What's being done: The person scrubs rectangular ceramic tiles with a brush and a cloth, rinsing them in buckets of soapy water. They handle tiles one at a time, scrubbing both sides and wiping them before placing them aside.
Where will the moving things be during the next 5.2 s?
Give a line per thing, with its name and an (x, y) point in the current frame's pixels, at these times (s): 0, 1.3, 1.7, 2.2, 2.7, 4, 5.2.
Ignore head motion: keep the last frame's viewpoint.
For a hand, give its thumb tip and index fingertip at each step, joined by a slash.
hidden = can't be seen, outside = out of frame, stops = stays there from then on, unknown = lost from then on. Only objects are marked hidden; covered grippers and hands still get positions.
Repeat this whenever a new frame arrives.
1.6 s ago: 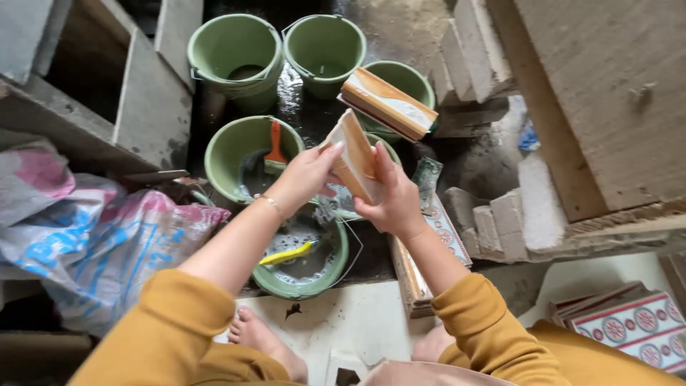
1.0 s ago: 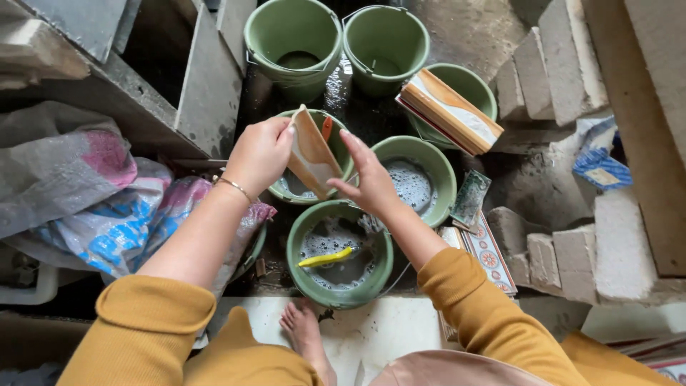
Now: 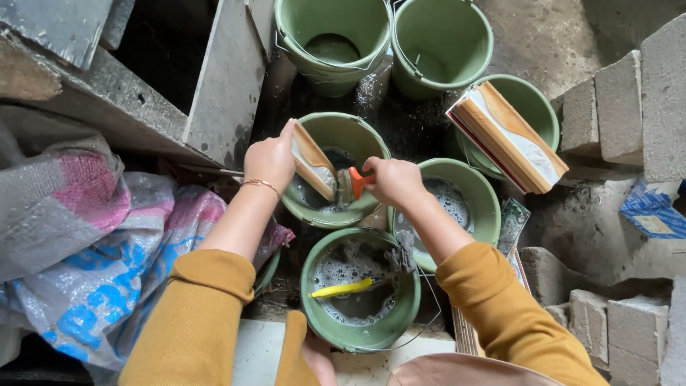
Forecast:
tan and white ceramic tile: (312, 161) (308, 169) (298, 165) (296, 165) (302, 171) (298, 161) (301, 164)
orange-handled paintbrush: (355, 183) (334, 193) (335, 188) (306, 151) (283, 138) (324, 183) (306, 158)
left hand: (283, 151)/(291, 122) (301, 177)/(314, 145) (290, 186)/(298, 177) (295, 193)/(296, 190) (294, 197)/(295, 192) (311, 212)/(312, 214) (311, 214)/(306, 214)
right hand: (366, 186)/(367, 172) (333, 189)/(337, 184) (327, 184)/(331, 179) (316, 155)/(315, 144) (296, 146)/(294, 136) (327, 190)/(332, 182) (313, 158)/(317, 149)

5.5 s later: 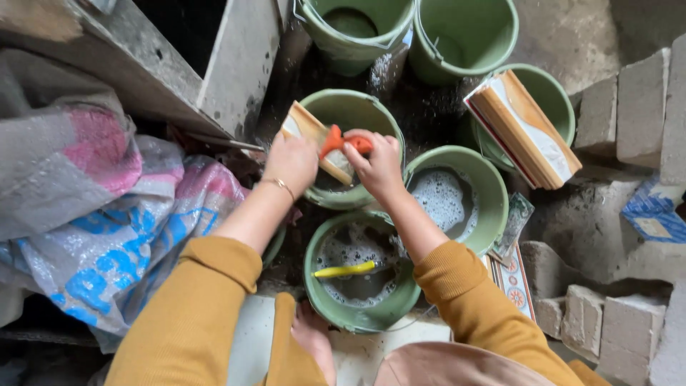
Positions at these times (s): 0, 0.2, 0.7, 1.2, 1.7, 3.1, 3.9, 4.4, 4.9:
tan and white ceramic tile: (318, 143) (321, 144) (347, 151) (324, 133) (314, 130) (321, 128) (318, 130) (316, 138) (317, 132)
orange-handled paintbrush: (336, 142) (353, 159) (396, 151) (353, 164) (358, 146) (342, 155) (353, 159) (345, 128) (352, 153)
left hand: (315, 152)/(309, 152) (303, 139)/(294, 107) (337, 134)/(340, 134) (309, 132)/(298, 93) (305, 142)/(297, 111) (310, 145)/(312, 140) (309, 142)/(305, 147) (302, 140)/(298, 145) (308, 146)/(300, 151)
right hand: (344, 147)/(344, 138) (346, 155)/(351, 152) (408, 147)/(410, 144) (364, 160)/(361, 153) (382, 148)/(376, 138) (362, 187)/(359, 171) (369, 169)/(366, 160) (378, 137)/(371, 128) (352, 151)/(355, 144)

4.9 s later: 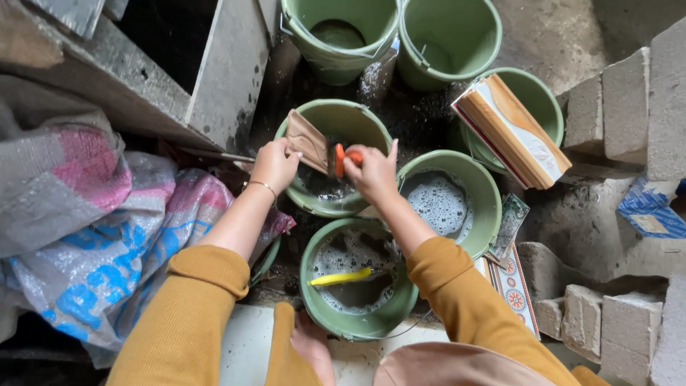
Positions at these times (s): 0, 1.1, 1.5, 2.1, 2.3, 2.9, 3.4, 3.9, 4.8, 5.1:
tan and white ceramic tile: (308, 142) (300, 150) (302, 147) (317, 151) (326, 160) (334, 162) (335, 158) (333, 149) (317, 148) (316, 145)
orange-handled paintbrush: (342, 161) (345, 156) (333, 150) (361, 155) (355, 142) (349, 140) (363, 146) (383, 140) (350, 142) (353, 160)
left hand: (299, 156)/(291, 160) (288, 160)/(283, 167) (290, 157)/(284, 161) (297, 162)/(295, 166) (303, 166)/(299, 168) (320, 163)/(310, 169) (325, 158)/(322, 163) (320, 157)/(317, 157) (308, 156)/(301, 163) (304, 158)/(296, 167)
right hand: (342, 159)/(345, 152) (358, 161)/(358, 151) (350, 156)/(348, 147) (383, 149)/(378, 146) (394, 142)/(386, 139) (383, 158)/(377, 146) (385, 169)/(384, 158) (409, 157)/(406, 149) (381, 146)/(377, 140) (369, 167)/(368, 158)

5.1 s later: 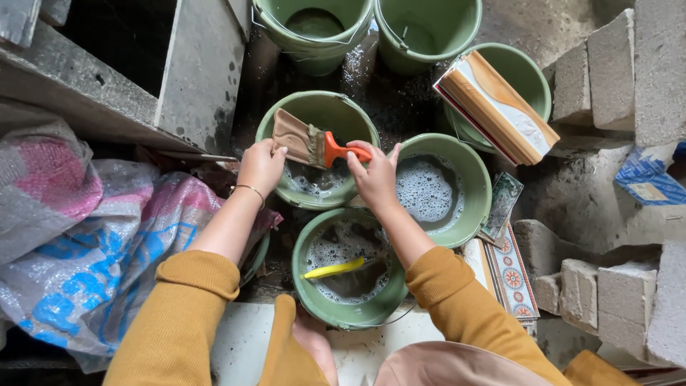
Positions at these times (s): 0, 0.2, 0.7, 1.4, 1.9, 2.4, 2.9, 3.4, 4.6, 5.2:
tan and white ceramic tile: (295, 137) (300, 139) (295, 141) (311, 154) (313, 147) (315, 149) (308, 151) (314, 178) (324, 261) (352, 263)
orange-handled paintbrush: (331, 149) (336, 162) (322, 133) (369, 151) (338, 152) (346, 149) (348, 148) (368, 164) (363, 176) (363, 176)
left hand: (284, 151)/(276, 161) (286, 151)/(279, 160) (287, 149)/(280, 158) (281, 140)/(301, 142) (293, 132)/(298, 119) (303, 153)/(304, 127) (294, 153)/(306, 134) (288, 180)/(301, 154) (300, 240)/(297, 223) (336, 241)/(343, 232)
right hand: (348, 154)/(346, 146) (337, 168)/(341, 158) (348, 139)/(345, 130) (392, 144)/(389, 142) (351, 158)/(347, 148) (352, 148)/(352, 141) (374, 160)/(371, 149) (395, 181)/(391, 165) (368, 284)/(349, 269) (359, 279)/(358, 279)

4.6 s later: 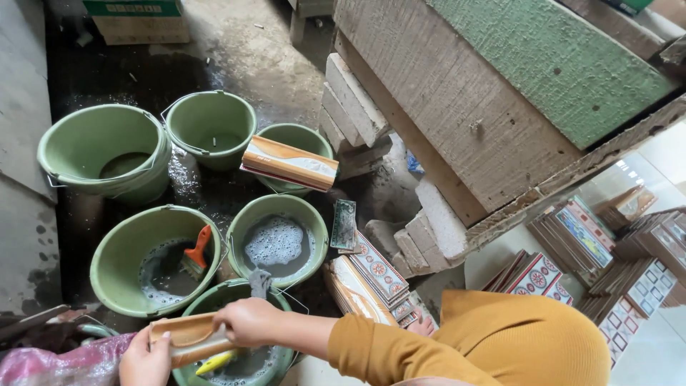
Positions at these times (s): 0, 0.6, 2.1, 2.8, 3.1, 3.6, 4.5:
tan and white ceramic tile: (193, 338) (224, 326) (231, 322) (226, 328) (234, 311) (231, 329) (212, 268)
gray scrubbing cloth: (259, 284) hidden (211, 316) (246, 318) (218, 299) (221, 315) (273, 233)
left hand: (165, 335)/(160, 323) (196, 314)/(206, 306) (190, 315)/(201, 301) (222, 324)/(219, 329) (214, 308)/(214, 313) (221, 320)/(230, 317) (150, 287)/(154, 274)
right hand: (232, 330)/(215, 329) (258, 344)/(260, 345) (215, 351)/(201, 327) (247, 328)/(241, 308) (225, 332)/(213, 313) (232, 313)/(218, 306) (280, 245)/(272, 228)

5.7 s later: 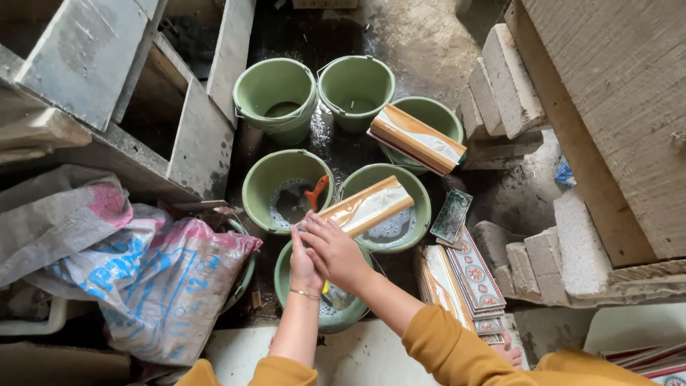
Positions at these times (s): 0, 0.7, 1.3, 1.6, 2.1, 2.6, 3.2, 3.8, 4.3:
tan and white ceramic tile: (359, 210) (334, 216) (329, 255) (336, 256) (336, 264) (321, 263) (334, 210) (348, 217) (330, 209)
gray scrubbing cloth: (307, 222) (399, 193) (341, 246) (350, 241) (344, 259) (332, 269) (319, 236) (321, 241) (323, 246)
left hand: (293, 222)/(309, 212) (273, 227)/(286, 225) (305, 247)/(323, 251) (319, 258)/(337, 269) (323, 260)/(338, 269) (307, 253)/(335, 247) (327, 261)/(328, 225) (335, 255)/(340, 231) (298, 236)/(326, 229)
right hand: (306, 251)/(298, 234) (377, 198)/(386, 181) (336, 254)/(325, 243) (345, 247)/(337, 232) (339, 265)/(334, 252) (321, 283)/(315, 265) (316, 242)/(306, 227) (330, 203)/(323, 198) (317, 277)/(308, 273)

